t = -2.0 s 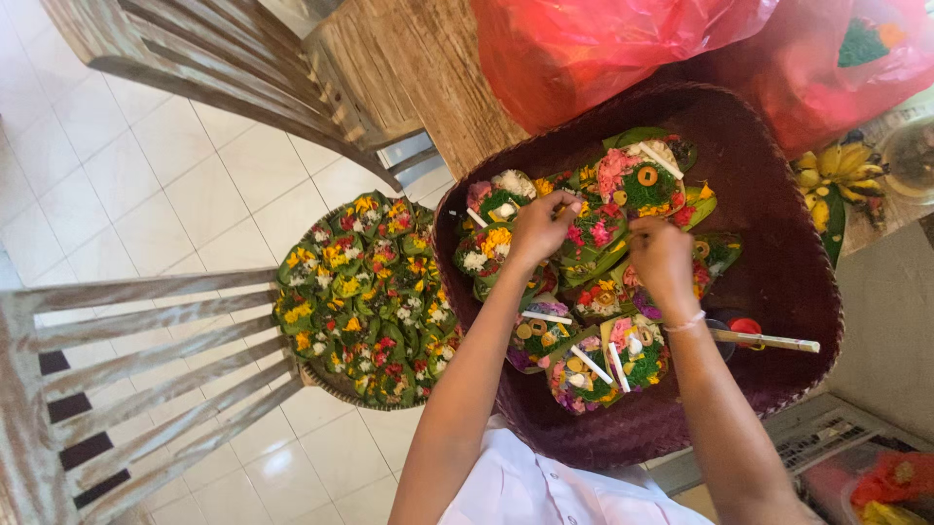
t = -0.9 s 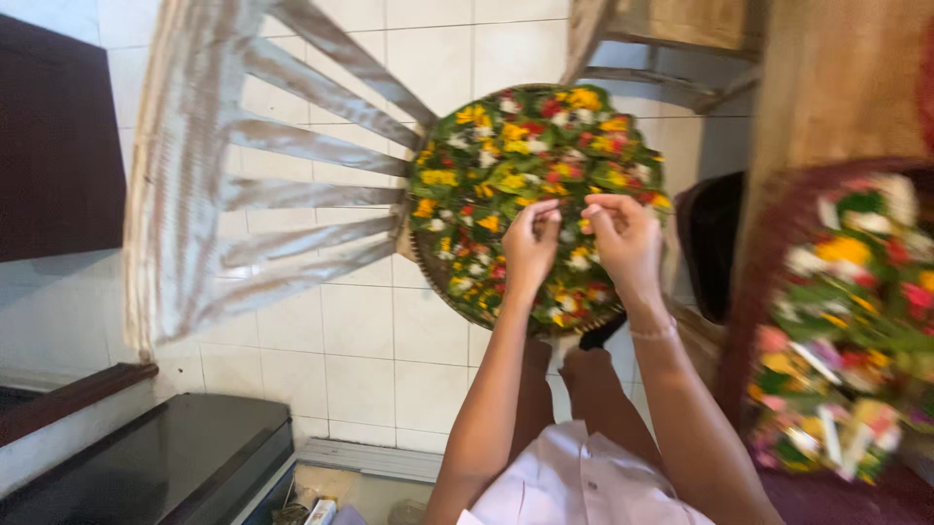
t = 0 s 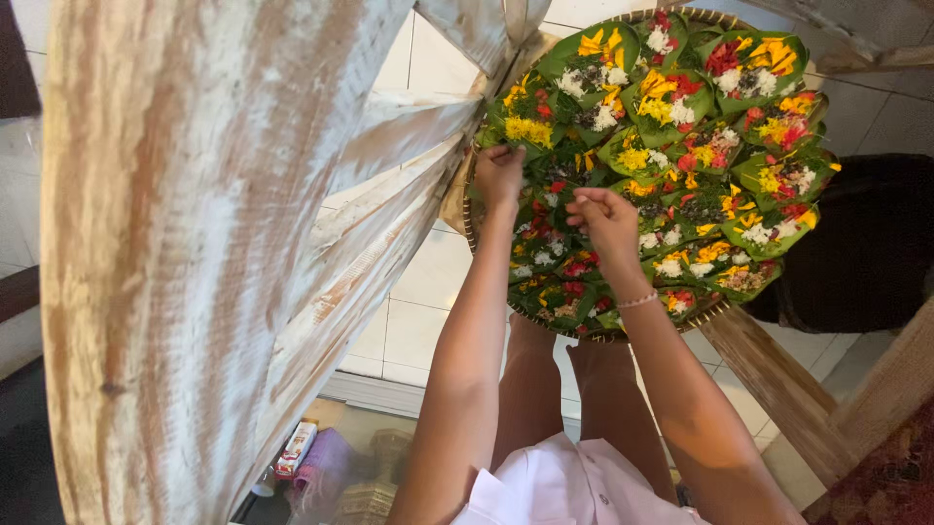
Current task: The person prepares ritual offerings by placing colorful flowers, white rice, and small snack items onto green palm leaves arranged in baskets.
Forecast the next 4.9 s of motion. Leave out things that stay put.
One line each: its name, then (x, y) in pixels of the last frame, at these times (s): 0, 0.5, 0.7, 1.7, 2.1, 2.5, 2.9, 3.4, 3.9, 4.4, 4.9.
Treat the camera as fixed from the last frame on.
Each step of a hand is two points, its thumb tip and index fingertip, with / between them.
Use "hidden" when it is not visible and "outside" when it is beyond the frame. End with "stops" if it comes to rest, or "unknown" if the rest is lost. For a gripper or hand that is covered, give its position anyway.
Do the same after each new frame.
leaf offering with yellow and red flowers: (522, 128) (500, 160) (500, 184) outside outside outside outside stops
leaf offering with orange petals and pink flowers: (581, 163) (575, 165) (575, 164) outside outside outside stops
left hand: (520, 147)/(506, 150) (496, 188)/(486, 185) (495, 216)/(486, 215) outside outside outside outside outside outside outside (888, 452)/(882, 427)
right hand: (582, 198)/(576, 193) (567, 205)/(571, 195) (563, 196)/(566, 195) outside outside outside outside outside outside outside outside

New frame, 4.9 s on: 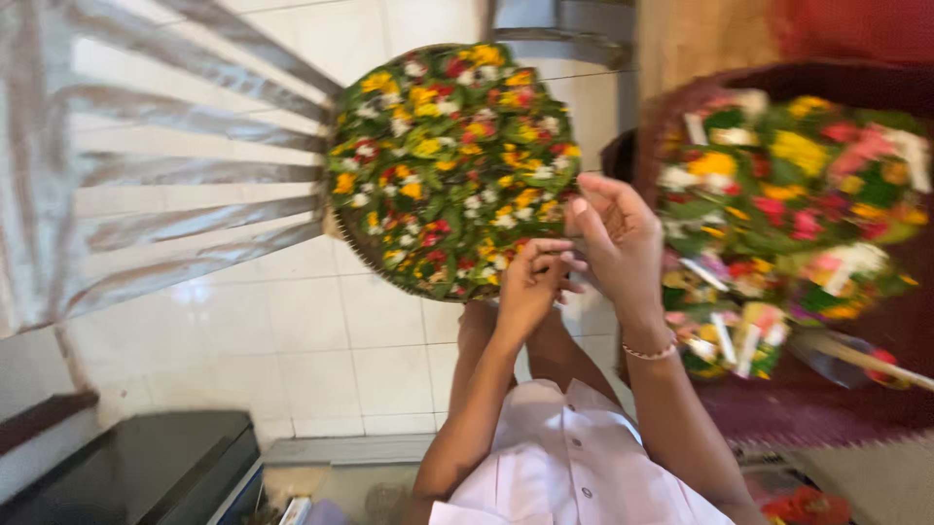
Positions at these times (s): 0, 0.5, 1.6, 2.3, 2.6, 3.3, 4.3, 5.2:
leaf offering with marigold and two rice clumps: hidden (525, 214) (506, 232) (487, 221) (639, 194) (767, 161) (819, 166) (819, 166)
left hand: (566, 256)/(569, 245) (486, 242)/(479, 236) (475, 237)/(472, 232) (441, 236)/(440, 226) (569, 193)/(572, 173) (794, 211)/(783, 190) (511, 215)/(510, 203) (404, 220)/(394, 216)
right hand: (582, 208)/(587, 178) (526, 224)/(524, 223) (519, 238)/(525, 236) (515, 236)/(528, 221) (662, 228)/(679, 215) (790, 185)/(819, 189) (558, 213)/(552, 204) (450, 225)/(454, 228)

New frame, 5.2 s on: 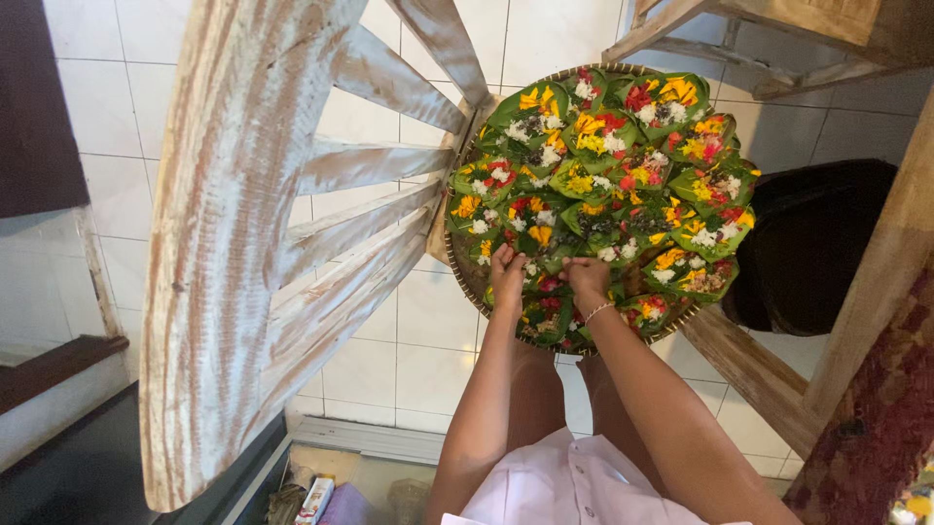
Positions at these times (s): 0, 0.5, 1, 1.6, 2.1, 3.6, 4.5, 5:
leaf offering with marigold and black rice: (549, 238) (581, 237) outside outside outside stops
leaf offering with red and orange petals and rice: hidden hidden hidden hidden hidden (547, 215) (628, 231) outside
leaf offering with red petals and white rice: hidden hidden hidden hidden hidden (526, 270) (528, 253) outside
left hand: (523, 252)/(506, 240) (487, 259)/(493, 252) outside outside outside (501, 285)/(499, 277) (492, 283)/(493, 268) outside
right hand: (565, 261)/(568, 263) (609, 262)/(615, 266) outside outside outside (563, 237)/(561, 240) (641, 264)/(647, 265) outside

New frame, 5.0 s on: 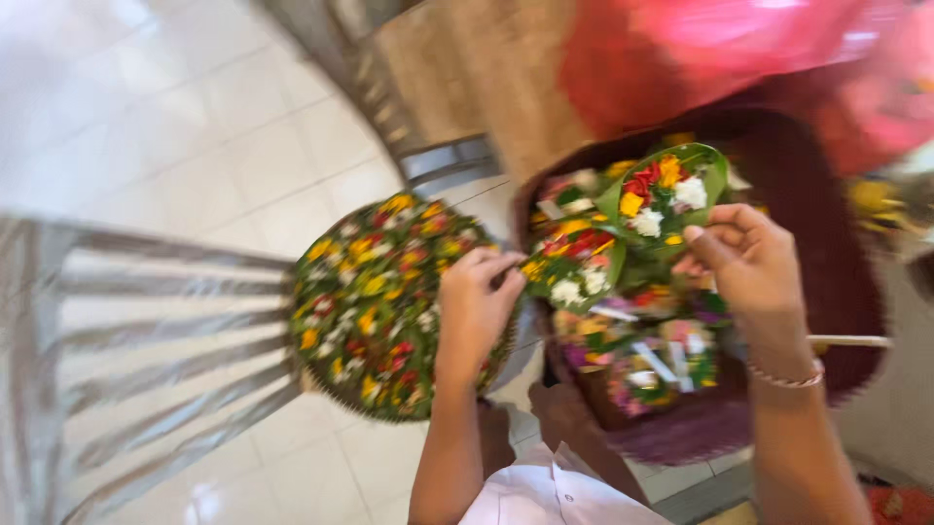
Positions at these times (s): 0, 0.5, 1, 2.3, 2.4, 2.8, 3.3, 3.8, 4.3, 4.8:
leaf offering with red and orange petals and rice: (664, 194) (788, 236) (781, 225) hidden hidden hidden hidden (755, 223) (755, 223) hidden
leaf offering with red petals and white rice: (574, 265) (700, 208) (714, 201) (714, 201) (714, 201) (714, 201) (714, 201) (714, 201) (714, 201) hidden
leaf offering with pink and yellow flowers: (416, 245) (416, 245) (416, 245) (416, 245) (414, 247) (422, 262) (399, 266) (674, 251) (698, 250) (686, 254)
left hand: (515, 272)/(517, 254) (694, 194)/(692, 185) (734, 192)/(724, 178) (405, 287)/(405, 283) (407, 287)/(407, 283) (415, 287)/(408, 282) (362, 293)/(361, 279) (639, 265)/(629, 245) (666, 268)/(643, 252) (488, 292)/(490, 277)
right hand: (690, 232)/(694, 223) (805, 271)/(816, 249) (792, 249)/(816, 264) (441, 252)/(442, 258) (442, 252)/(443, 258) (448, 271)/(450, 273) (436, 283)/(438, 285) (692, 275)/(691, 274) (720, 263)/(725, 263) (515, 283)/(508, 276)

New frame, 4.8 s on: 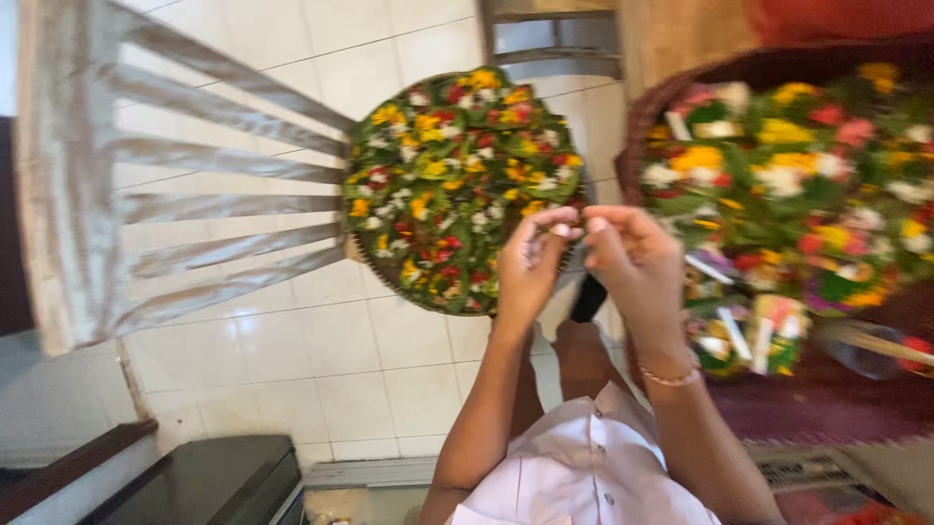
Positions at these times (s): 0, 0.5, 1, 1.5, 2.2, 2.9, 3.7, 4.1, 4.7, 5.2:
leaf offering with brownish rice and red petals: hidden (563, 228) (566, 236) (501, 244) (488, 253) (488, 253) hidden hidden hidden hidden
leaf offering with yellow petals, red flower and rice: (545, 181) (545, 181) (545, 181) (545, 181) (547, 183) (551, 204) (532, 218) (519, 218) (709, 244) (730, 248)
leaf offering with orange petals, greens and rice: hidden (539, 223) (539, 223) (539, 223) (541, 230) (539, 234) (511, 261) (465, 264) (660, 294) (676, 294)
left hand: (564, 229)/(570, 213) (516, 253)/(513, 246) (523, 253)/(521, 242) (486, 243)/(484, 234) (540, 249)/(517, 241) (537, 243)/(513, 239) (501, 269)/(490, 264) (448, 281)/(435, 267) (630, 273)/(618, 251) (658, 267)/(640, 241)
right hand: (602, 226)/(594, 216) (576, 237)/(583, 235) (588, 253)/(590, 253) (520, 262)/(522, 261) (572, 205)/(572, 209) (574, 222)/(577, 226) (558, 239)/(561, 243) (554, 248)/(552, 250) (764, 292)/(768, 298) (763, 241)/(765, 222)

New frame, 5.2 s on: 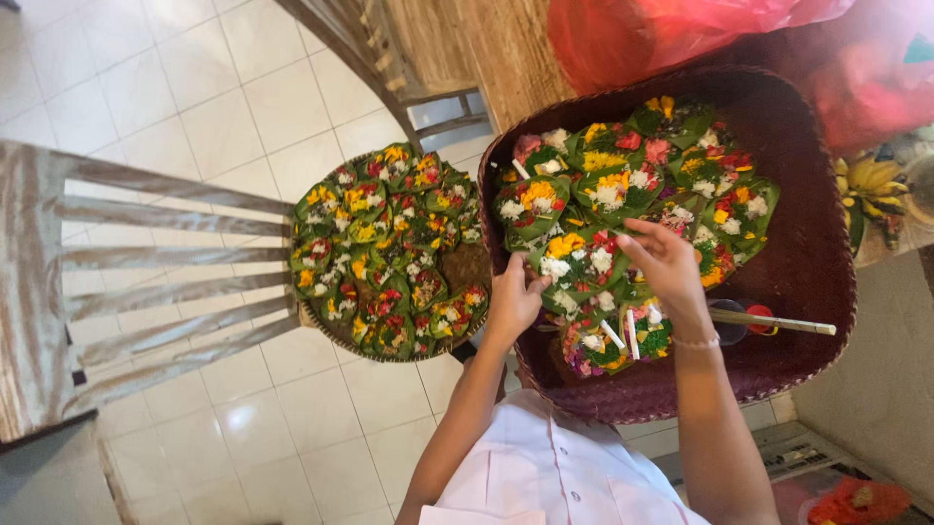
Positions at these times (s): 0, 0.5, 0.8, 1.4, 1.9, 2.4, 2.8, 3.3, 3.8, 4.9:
leaf offering with yellow petals, red flower and rice: (584, 252) (595, 245) (623, 264) (695, 269) (689, 267) (678, 284) (620, 291) (613, 231) (545, 234) hidden
leaf offering with orange petals, greens and rice: (578, 299) (565, 284) (560, 279) (536, 271) (536, 271) (536, 271) (536, 271) (536, 271) hidden hidden
left hand: (547, 277)/(531, 257) (521, 278)/(524, 256) (525, 274)/(525, 245) (652, 302)/(679, 252) (653, 292)/(677, 246) (638, 265)/(639, 235) (582, 254)/(584, 232) (597, 262)/(593, 228) (514, 267)/(498, 249) (358, 253)/(358, 243)
right hand: (623, 243)/(626, 228) (636, 231)/(637, 220) (668, 250)/(670, 236) (716, 253)/(722, 242) (717, 258)/(721, 242) (732, 256)/(725, 247) (667, 267)/(661, 257) (658, 218)/(655, 209) (534, 236)/(546, 222) (402, 203)/(405, 206)

